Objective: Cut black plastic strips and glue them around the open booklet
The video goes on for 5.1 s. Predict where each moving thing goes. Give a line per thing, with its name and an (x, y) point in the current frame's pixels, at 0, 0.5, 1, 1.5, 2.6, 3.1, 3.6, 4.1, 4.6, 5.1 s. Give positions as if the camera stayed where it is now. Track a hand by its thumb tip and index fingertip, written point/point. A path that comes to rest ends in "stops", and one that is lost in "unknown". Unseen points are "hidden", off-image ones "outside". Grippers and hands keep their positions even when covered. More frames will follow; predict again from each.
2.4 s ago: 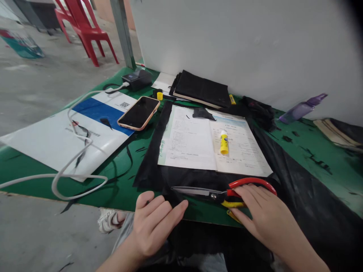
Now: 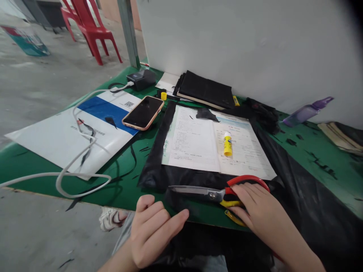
scissors with red and yellow handles: (221, 196) (226, 198) (237, 202) (224, 194) (229, 193) (215, 187) (212, 186) (210, 185) stops
black plastic cover sheet: (199, 178) (200, 180) (199, 180) (196, 177) (194, 177) (192, 175) stops
black plastic offcut strip: (176, 203) (177, 207) (176, 209) (179, 208) (175, 210) (174, 211) (174, 213) (174, 213) (171, 218) (168, 223)
left hand: (177, 212)/(184, 212) (175, 216)/(182, 219) (168, 217)/(177, 216) (168, 218)/(177, 219) (162, 221)/(171, 221) (163, 223)/(172, 222) (164, 227)/(171, 225) (167, 229)/(175, 227) (169, 234)/(176, 232) (163, 239)/(172, 236)
right hand: (232, 203)/(231, 190) (239, 204)/(236, 193) (246, 207)/(249, 199) (235, 200)/(235, 190) (237, 198)/(242, 189) (224, 191)/(228, 183) (222, 189)/(224, 180) (220, 185)/(223, 180) stops

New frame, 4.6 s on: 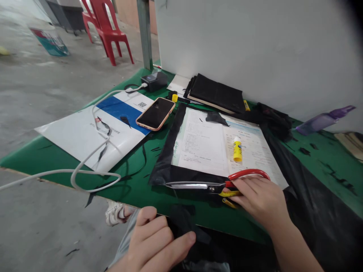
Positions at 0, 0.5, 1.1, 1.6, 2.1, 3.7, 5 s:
scissors with red and yellow handles: (220, 189) (220, 188) (226, 197) (224, 192) (215, 188) (205, 189) (271, 153)
black plastic cover sheet: (203, 177) (203, 176) (205, 181) (204, 179) (204, 177) hidden (237, 192)
black plastic offcut strip: (183, 220) (181, 225) (178, 225) (180, 227) (182, 229) hidden (146, 150)
left hand: (182, 236)/(189, 235) (176, 240)/(185, 239) (166, 235)/(177, 234) unknown
right hand: (229, 189)/(233, 186) (231, 189)/(233, 184) (238, 204)/(239, 192) (228, 196)/(238, 188) (224, 193)/(229, 184) (213, 188)/(221, 186) (267, 159)/(280, 157)

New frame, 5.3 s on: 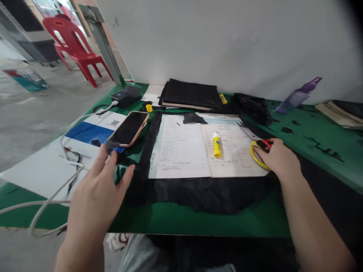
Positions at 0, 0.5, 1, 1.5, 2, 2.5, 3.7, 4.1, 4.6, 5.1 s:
scissors with red and yellow handles: (256, 144) (262, 145) (268, 150) stops
uncapped yellow glue stick: (217, 145) (217, 145) (217, 145) (217, 145) (217, 145) (212, 148) (160, 175) (152, 182) (157, 181) (152, 182)
left hand: (133, 166)/(120, 149) (181, 197)/(181, 180) (197, 208)/(196, 184) (204, 220)/(194, 182) (205, 221)/(195, 183) (203, 218)/(198, 186) (135, 179)/(130, 164) (138, 181)/(130, 161) (138, 182)/(131, 162) (134, 181)/(130, 165)
right hand: (256, 146)/(270, 142) (266, 143)/(268, 135) (220, 162)/(220, 140) (225, 179)/(230, 145) (229, 170)/(232, 138) (215, 146)/(205, 146) (154, 182)/(155, 174) (148, 193)/(146, 183) (151, 194)/(160, 189) (145, 194)/(144, 182)

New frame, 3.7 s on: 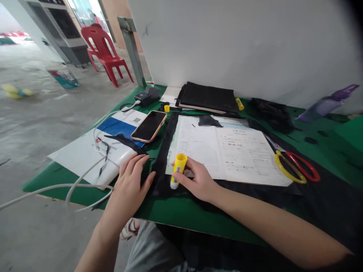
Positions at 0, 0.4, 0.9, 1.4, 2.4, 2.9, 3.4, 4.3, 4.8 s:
uncapped yellow glue stick: (178, 171) (170, 177) (174, 175) (170, 176) (172, 176) (172, 177) (175, 175) (163, 172) (154, 177)
right hand: (173, 176)/(173, 169) (168, 185)/(165, 177) (170, 187)/(177, 183) (165, 186)/(164, 175) (167, 182)/(172, 180) (167, 186)/(173, 183) (171, 183)/(172, 178) (156, 180)/(160, 174) (147, 188)/(153, 181)

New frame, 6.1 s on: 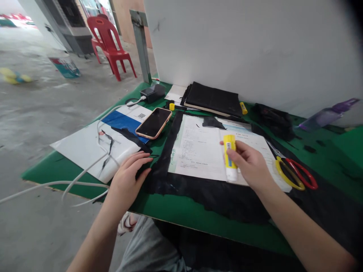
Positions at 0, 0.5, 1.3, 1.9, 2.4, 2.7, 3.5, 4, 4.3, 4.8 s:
uncapped yellow glue stick: (230, 158) (273, 140) (249, 149) (237, 145) stops
black plastic cover sheet: (213, 196) (213, 196) (213, 196) (213, 195) (212, 195) (210, 194) (212, 172) (211, 170) (212, 170) (213, 172)
left hand: (150, 167)/(152, 160) (150, 169)/(154, 160) (144, 178)/(163, 171) (139, 184)/(163, 172) (154, 175)/(163, 168) (152, 175)/(162, 169) (159, 161)/(151, 143) (158, 162)/(153, 145) (168, 171)/(172, 157) (193, 204)/(193, 169)
right hand: (225, 150)/(222, 144) (264, 144)/(255, 139) (240, 158)/(243, 157) (253, 182)/(253, 169) (260, 217)/(253, 199) (274, 211)/(263, 203) (263, 177)/(260, 175) (259, 171)/(257, 170) (257, 171)/(255, 170) (258, 175)/(254, 160)

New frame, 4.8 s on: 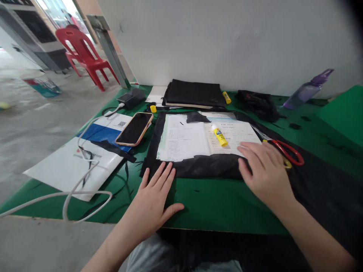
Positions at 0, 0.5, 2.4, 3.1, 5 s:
black plastic cover sheet: (201, 167) (209, 163) (210, 165) (220, 164) (214, 166)
right hand: (241, 163)/(235, 149) (184, 213)/(184, 171) unknown

